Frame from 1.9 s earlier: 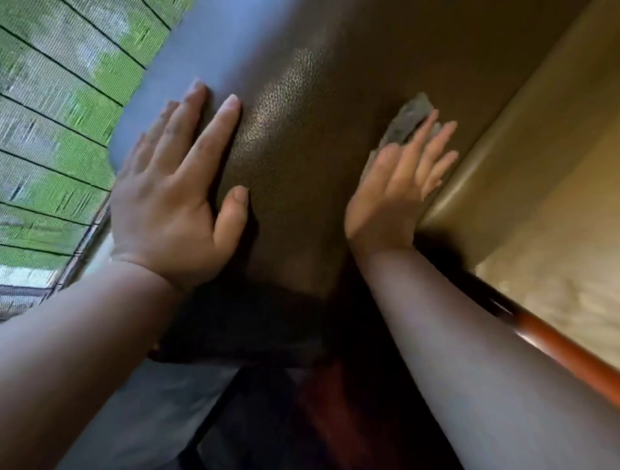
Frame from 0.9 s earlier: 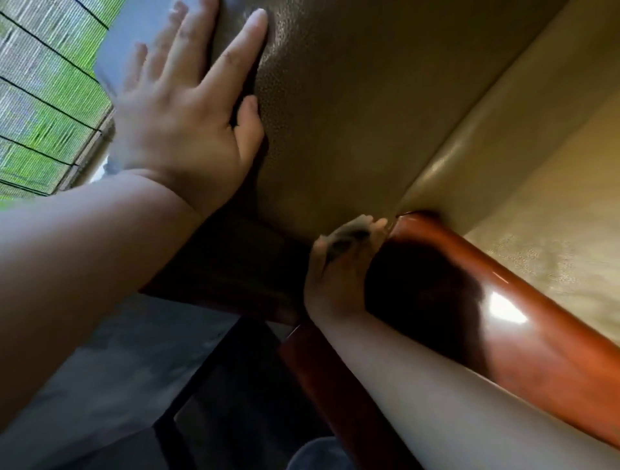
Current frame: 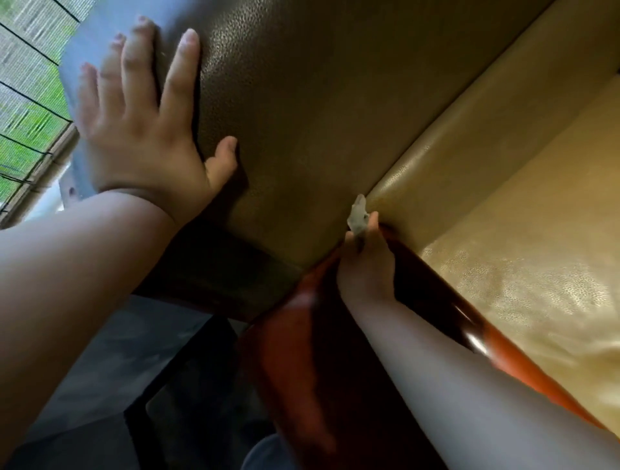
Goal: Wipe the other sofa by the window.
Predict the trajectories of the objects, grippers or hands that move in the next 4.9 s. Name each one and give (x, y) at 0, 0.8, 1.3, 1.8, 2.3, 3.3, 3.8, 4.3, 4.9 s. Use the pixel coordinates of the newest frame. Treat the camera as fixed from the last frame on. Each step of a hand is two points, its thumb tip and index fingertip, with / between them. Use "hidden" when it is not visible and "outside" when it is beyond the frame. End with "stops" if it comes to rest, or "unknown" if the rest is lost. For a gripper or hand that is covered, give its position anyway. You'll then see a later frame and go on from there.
small gray cleaning cloth: (358, 216) (478, 90) (477, 105) (519, 53) (519, 68) outside (615, 56) (570, 93) (503, 147)
left hand: (224, 136)/(177, 34) (342, 167)/(360, 108) (474, 88)/(499, 18) (460, 99)/(488, 33) (484, 100)/(506, 32) (542, 71)/(570, 6) (546, 70)/(570, 7) (549, 70)/(570, 10) (513, 104)/(516, 72)
right hand: (355, 233)/(377, 211) (455, 109)/(481, 82) (459, 128)/(469, 98) (517, 76)/(530, 40) (519, 83)/(530, 46) (606, 25)/outside (590, 64)/(611, 53) (553, 107)/(558, 97) (476, 156)/(489, 142)

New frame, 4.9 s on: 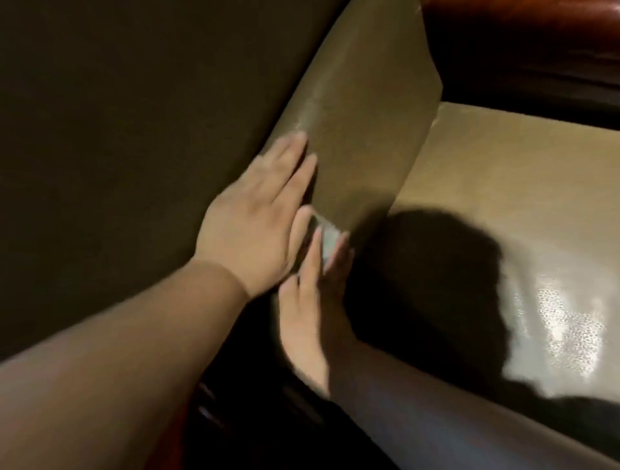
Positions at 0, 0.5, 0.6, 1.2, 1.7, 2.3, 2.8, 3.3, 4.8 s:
small gray cleaning cloth: (328, 237) (345, 251) (323, 271) (342, 402) hidden hidden hidden hidden hidden
left hand: (303, 200)/(301, 153) (229, 368)/(214, 302) (225, 365)/(210, 301) outside/(276, 410) unknown
right hand: (292, 264)/(317, 230) (321, 252)/(356, 255) (290, 277)/(333, 262) (344, 419)/(349, 400) unknown

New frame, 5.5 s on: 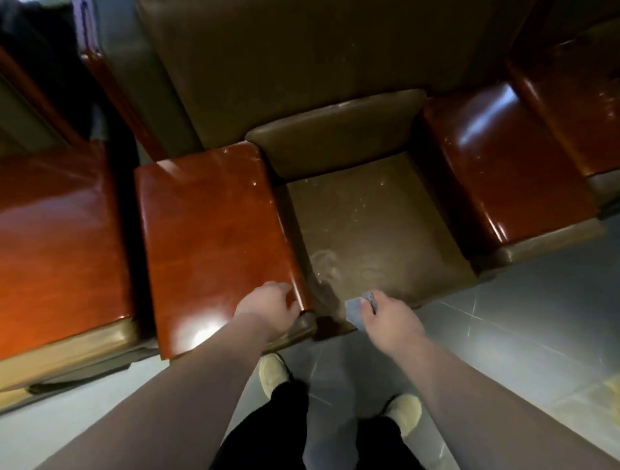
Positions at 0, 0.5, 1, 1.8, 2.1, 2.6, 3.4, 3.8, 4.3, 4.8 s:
small gray cleaning cloth: (358, 309) (335, 273) (337, 262) (327, 258) (343, 264) (346, 247) (314, 242) (307, 242) (301, 210) (291, 193)
left hand: (298, 301)/(293, 288) (295, 285)/(282, 262) (295, 285)/(282, 262) (296, 286)/(282, 263) (296, 286)/(282, 262) (296, 287)/(282, 263) (296, 290)/(282, 264) (294, 276)/(280, 256) (265, 210)/(243, 194) (265, 211)/(242, 195)
right hand: (363, 297)/(367, 305) (333, 292)/(331, 272) (322, 279)/(313, 265) (321, 274)/(318, 253) (344, 282)/(338, 261) (342, 261)/(343, 240) (320, 259)/(308, 243) (315, 261)/(300, 246) (307, 222)/(299, 209) (295, 200)/(290, 181)

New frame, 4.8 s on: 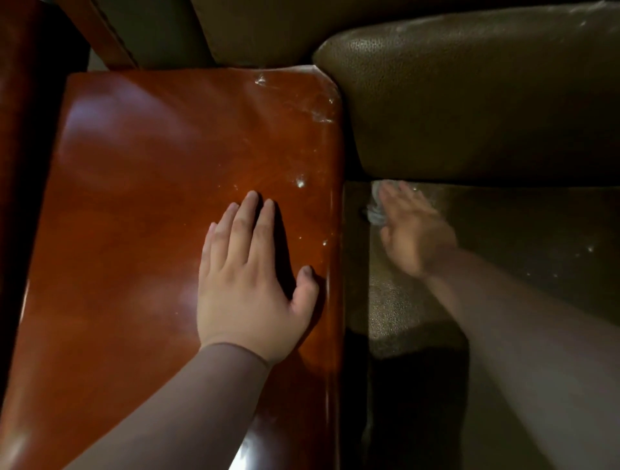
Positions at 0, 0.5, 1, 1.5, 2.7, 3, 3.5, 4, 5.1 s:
small gray cleaning cloth: (378, 205) (365, 210) (387, 205) (455, 200) (406, 289) (473, 277) (502, 281) (459, 220) (604, 199)
left hand: (303, 261)/(263, 201) (302, 263)/(262, 201) (303, 263)/(263, 201) (302, 262)/(262, 202) (300, 265)/(268, 204) (445, 305)/(428, 256) (420, 286)/(401, 254) (426, 248)/(403, 211) (541, 229)/(520, 195)
right hand: (381, 223)/(382, 180) (373, 223)/(369, 184) (396, 216)/(397, 185) (442, 215)/(462, 190) (413, 324)/(397, 280) (457, 318)/(457, 272) (500, 314)/(488, 267) (462, 235)/(451, 202) (610, 208)/outside

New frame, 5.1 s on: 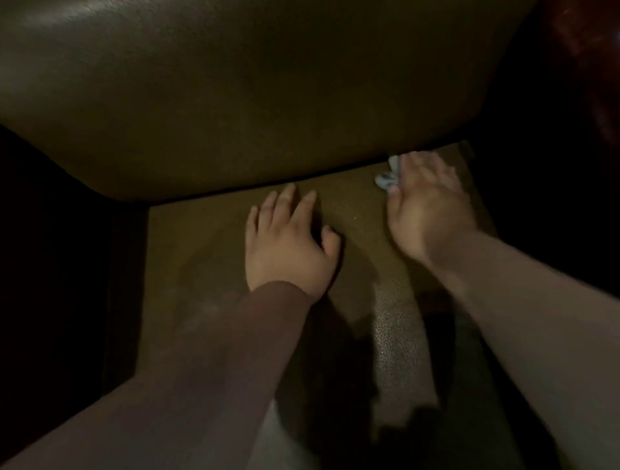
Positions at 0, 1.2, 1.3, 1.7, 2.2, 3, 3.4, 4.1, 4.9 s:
small gray cleaning cloth: (392, 174) (437, 157) (434, 153) (439, 158) (424, 190) (475, 254) (505, 303) outside outside
left hand: (321, 223)/(304, 189) (318, 231)/(297, 191) (318, 231)/(296, 192) (318, 231)/(296, 191) (319, 230)/(296, 192) (297, 267)/(276, 221) (351, 365)/(335, 303) (361, 410)/(349, 336) outside/(356, 397)
right hand: (395, 183)/(408, 150) (431, 169)/(458, 148) (430, 160)/(455, 145) (434, 166)/(461, 140) (421, 199)/(439, 176) (471, 270)/(490, 238) (502, 320)/(519, 279) outside outside

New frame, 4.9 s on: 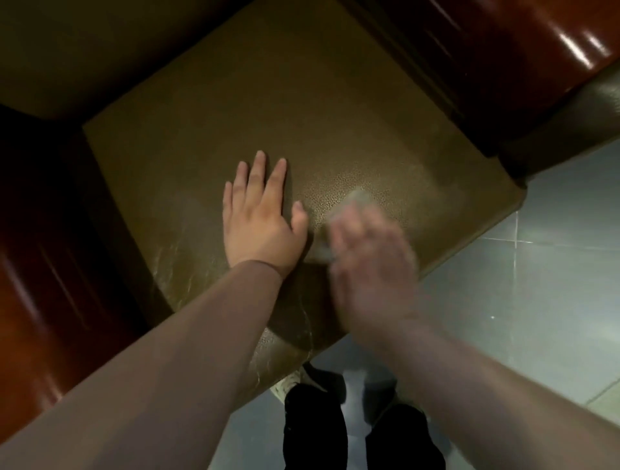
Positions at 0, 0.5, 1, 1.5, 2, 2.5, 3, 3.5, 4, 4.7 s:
small gray cleaning cloth: (344, 218) (307, 235) (229, 260) (156, 282) (167, 333) (150, 313) outside hidden hidden hidden
left hand: (297, 203)/(279, 160) (217, 253)/(192, 217) (210, 282)/(181, 247) (79, 310)/(85, 277) (39, 336)/(32, 287) (52, 340)/(36, 288) outside unknown
right hand: (340, 255)/(345, 213) (301, 278)/(299, 227) (244, 302)/(217, 267) (187, 325)/(155, 289) (187, 348)/(161, 338) (178, 319)/(147, 307) outside unknown

